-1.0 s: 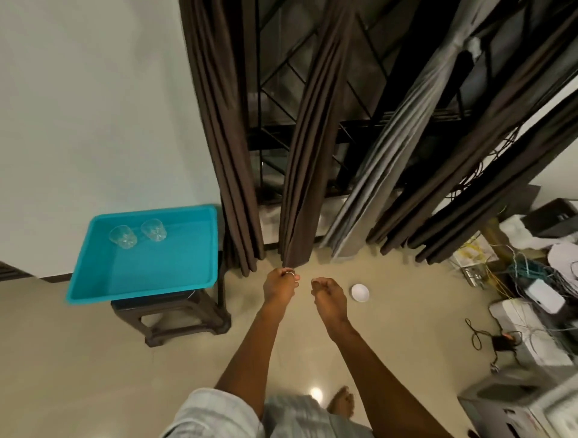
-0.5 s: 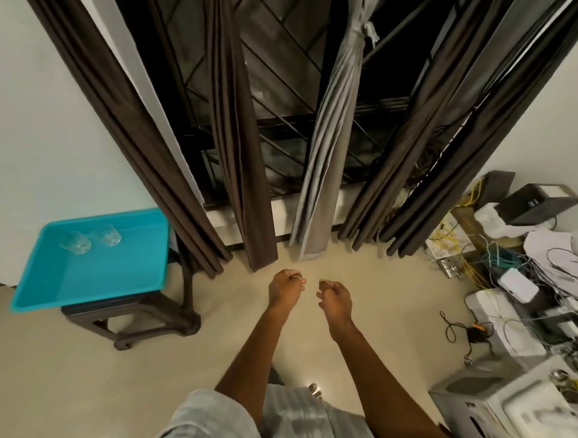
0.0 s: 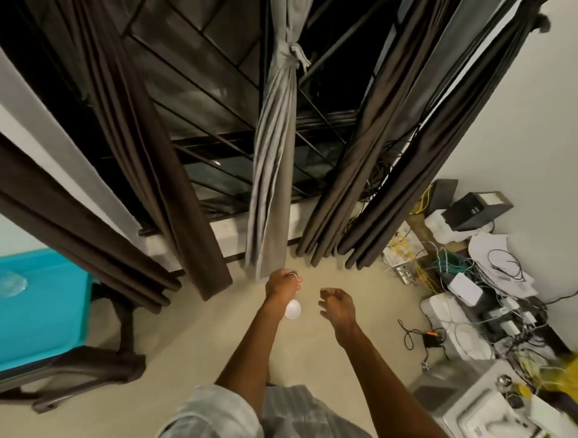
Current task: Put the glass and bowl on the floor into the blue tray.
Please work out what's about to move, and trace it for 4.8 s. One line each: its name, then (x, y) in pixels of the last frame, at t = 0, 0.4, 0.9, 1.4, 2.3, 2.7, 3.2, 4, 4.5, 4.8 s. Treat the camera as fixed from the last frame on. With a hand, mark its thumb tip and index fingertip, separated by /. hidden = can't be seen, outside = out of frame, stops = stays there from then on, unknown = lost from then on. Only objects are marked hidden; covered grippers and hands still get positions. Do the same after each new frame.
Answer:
small white bowl: (293, 309) (293, 309) (293, 309) (293, 309) (292, 309) (291, 300) (295, 287) (283, 289) (239, 304) (191, 334)
left hand: (293, 277)/(300, 275) (299, 282)/(303, 282) (315, 278)/(317, 274) (294, 296)/(301, 290) (287, 309)/(284, 308) (281, 304)/(282, 301) (284, 289)/(283, 288) (270, 295)/(274, 297) (221, 317)/(223, 319) (170, 351)/(175, 351)
right hand: (322, 295)/(320, 297) (317, 288)/(315, 291) (332, 274)/(330, 273) (313, 295)/(313, 294) (299, 309)/(298, 307) (299, 297)/(298, 295) (305, 282)/(302, 281) (295, 277)/(289, 278) (251, 290)/(244, 289) (203, 319)/(199, 316)

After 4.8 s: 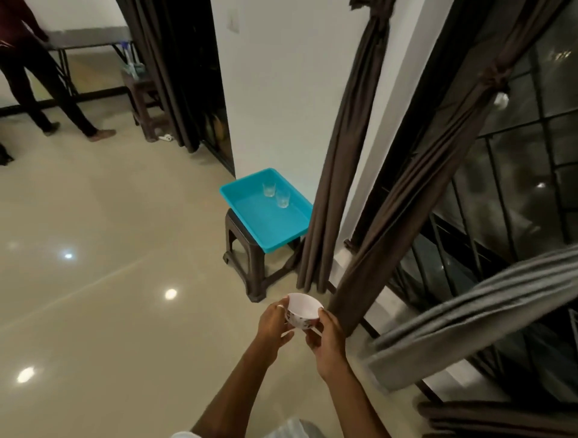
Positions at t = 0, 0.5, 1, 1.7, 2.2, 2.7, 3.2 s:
small white bowl: (303, 310) (234, 259) (251, 205) (279, 199) (282, 198) (292, 208) (293, 208)
left hand: (289, 300)/(289, 304) (222, 249)/(222, 253) (240, 195)/(243, 202) (271, 190)/(272, 194) (274, 192)/(280, 194) (286, 205)/(290, 207) (289, 205)/(290, 207)
right hand: (317, 313)/(317, 309) (246, 262)/(251, 262) (260, 207)/(264, 211) (285, 205)/(286, 207) (286, 204)/(291, 210) (294, 213)/(301, 218) (293, 213)/(300, 219)

